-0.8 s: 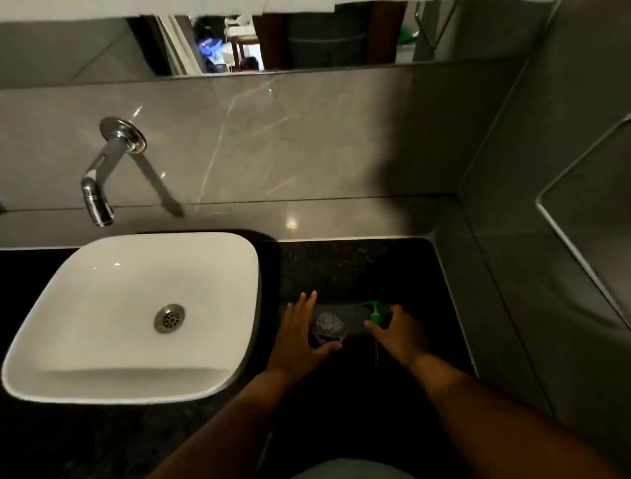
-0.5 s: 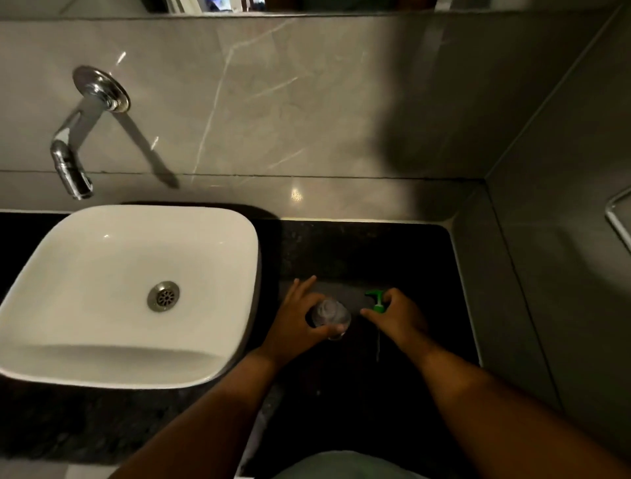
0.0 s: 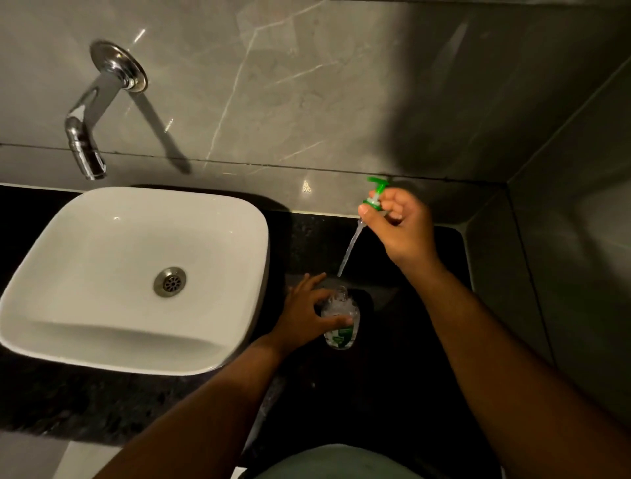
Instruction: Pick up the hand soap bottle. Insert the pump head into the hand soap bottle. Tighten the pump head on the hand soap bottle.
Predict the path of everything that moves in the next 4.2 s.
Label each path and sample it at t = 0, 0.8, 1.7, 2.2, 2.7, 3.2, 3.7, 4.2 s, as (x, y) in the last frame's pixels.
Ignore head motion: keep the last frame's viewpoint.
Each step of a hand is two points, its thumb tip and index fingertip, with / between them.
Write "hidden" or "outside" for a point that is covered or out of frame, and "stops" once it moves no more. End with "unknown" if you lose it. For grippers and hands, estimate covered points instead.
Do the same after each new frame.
clear plastic hand soap bottle: (340, 321) (342, 321) (344, 323) (343, 322) (341, 323) (339, 324) (358, 308) (350, 308)
green pump head with tube: (375, 197) (343, 284) (351, 286) (348, 285) (348, 288) (345, 292) (366, 297) (359, 301)
left hand: (349, 319)/(337, 291) (354, 317)/(344, 285) (356, 321)/(346, 292) (357, 320)/(344, 292) (347, 329)/(344, 300) (350, 323)/(339, 298) (371, 321)/(363, 287) (369, 322)/(356, 290)
right hand: (361, 209)/(371, 200) (345, 298)/(350, 268) (335, 303)/(355, 262) (344, 298)/(359, 266) (336, 300)/(357, 299) (332, 302)/(362, 307) (384, 320)/(393, 314) (357, 305)/(368, 285)

